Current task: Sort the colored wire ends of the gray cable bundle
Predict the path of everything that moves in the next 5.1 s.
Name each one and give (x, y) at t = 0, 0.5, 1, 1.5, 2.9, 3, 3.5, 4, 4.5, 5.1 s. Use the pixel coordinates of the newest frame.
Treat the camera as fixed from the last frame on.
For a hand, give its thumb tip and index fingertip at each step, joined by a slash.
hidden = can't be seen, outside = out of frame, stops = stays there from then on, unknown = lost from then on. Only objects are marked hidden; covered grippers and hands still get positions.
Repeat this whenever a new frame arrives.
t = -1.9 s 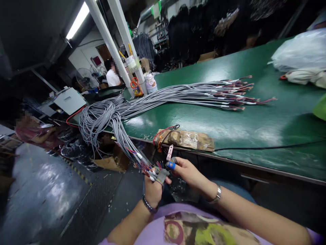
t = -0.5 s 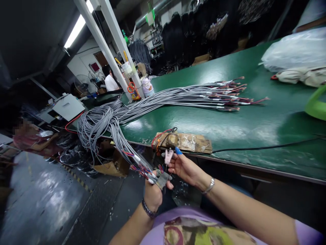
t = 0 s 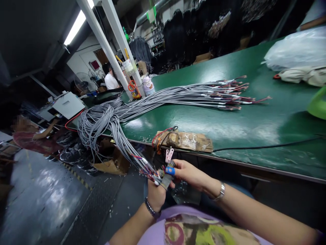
left hand: (169, 174)/(172, 184) (168, 175)/(171, 184) (167, 175)/(171, 185) (175, 179)/(174, 191) (162, 171)/(165, 176) (163, 169)/(166, 176) (167, 167)/(171, 174) (163, 170)/(166, 177) (164, 163)/(167, 173) (162, 168)/(165, 172)
right hand: (166, 168)/(169, 172) (171, 165)/(174, 167) (167, 174)/(173, 177) (167, 173)/(170, 177) (174, 153)/(171, 159) (173, 149)/(169, 156) (170, 147)/(167, 154) (172, 149)/(168, 156) (170, 148)/(165, 154) (176, 152)/(174, 160)

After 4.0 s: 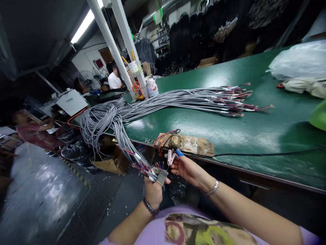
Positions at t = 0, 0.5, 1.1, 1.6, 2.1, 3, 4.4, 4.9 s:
gray cable bundle: (118, 124) (118, 124) (117, 126) (112, 132) (111, 136) (111, 136) (119, 128) (120, 127)
left hand: (164, 171)/(167, 178) (165, 165)/(168, 174) (163, 170)/(166, 174) (168, 183)/(165, 172) (170, 194)/(169, 180) (125, 197)/(135, 196) (171, 179)/(171, 186) (165, 175)/(166, 182)
right hand: (174, 151)/(170, 158) (172, 151)/(167, 156) (178, 155)/(175, 162) (172, 181)/(169, 178) (156, 192)/(156, 186) (175, 187)/(171, 186) (169, 177)/(172, 178) (167, 174)/(170, 178)

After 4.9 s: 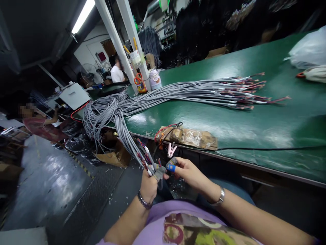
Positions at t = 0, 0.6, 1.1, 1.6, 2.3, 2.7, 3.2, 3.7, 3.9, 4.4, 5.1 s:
left hand: (164, 167)/(165, 174) (169, 170)/(166, 176) (164, 166)/(164, 172) (171, 168)/(169, 176) (167, 165)/(167, 174) (164, 166)/(164, 173) (167, 162)/(165, 165) (170, 163)/(167, 166) (169, 165)/(166, 169) (169, 161)/(167, 167) (167, 165)/(167, 172)
right hand: (167, 166)/(170, 170) (165, 165)/(167, 170) (168, 166)/(171, 170) (168, 164)/(170, 168) (168, 163)/(173, 167) (175, 159)/(175, 167) (175, 145)/(169, 153) (175, 143)/(170, 152) (176, 143)/(169, 150) (174, 143)/(168, 150) (174, 149)/(168, 156)

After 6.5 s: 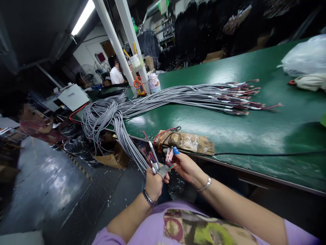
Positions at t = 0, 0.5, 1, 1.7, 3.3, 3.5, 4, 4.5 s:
left hand: (167, 166)/(167, 172) (164, 168)/(164, 175) (165, 165)/(166, 173) (174, 177)/(170, 183) (172, 166)/(171, 170) (170, 168)/(169, 173) (172, 174)/(171, 181) (164, 171)/(164, 175)
right hand: (174, 147)/(168, 155) (172, 149)/(168, 155) (172, 147)/(167, 153) (166, 170)/(166, 174) unknown

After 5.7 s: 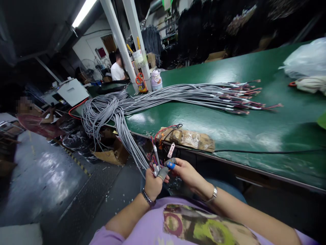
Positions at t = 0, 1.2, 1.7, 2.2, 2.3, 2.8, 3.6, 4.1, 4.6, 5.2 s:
left hand: (167, 167)/(168, 173) (170, 162)/(169, 165) (169, 165)/(167, 169) (168, 160)/(169, 167) (169, 161)/(169, 167) (165, 163)/(166, 167) (166, 164)/(166, 169) (170, 167)/(170, 174) (166, 165)/(166, 169) (170, 162)/(170, 166)
right hand: (166, 163)/(170, 167) (176, 145)/(168, 151) (176, 145)/(170, 151) unknown

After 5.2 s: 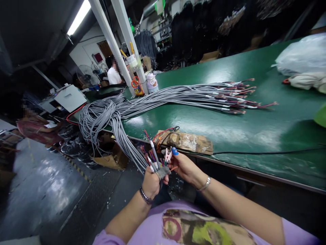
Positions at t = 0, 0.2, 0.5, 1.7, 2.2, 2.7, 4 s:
left hand: (168, 167)/(168, 172) (169, 169)/(169, 173) (167, 170)/(166, 174) (164, 169)/(164, 175) (165, 170)/(166, 179) (160, 167)/(162, 173) (160, 166)/(162, 171)
right hand: (173, 148)/(168, 157) (171, 148)/(168, 154) (173, 147)/(166, 154) (173, 153)/(169, 159) (167, 167)/(172, 172) (167, 168)/(172, 171) (167, 169)/(168, 171)

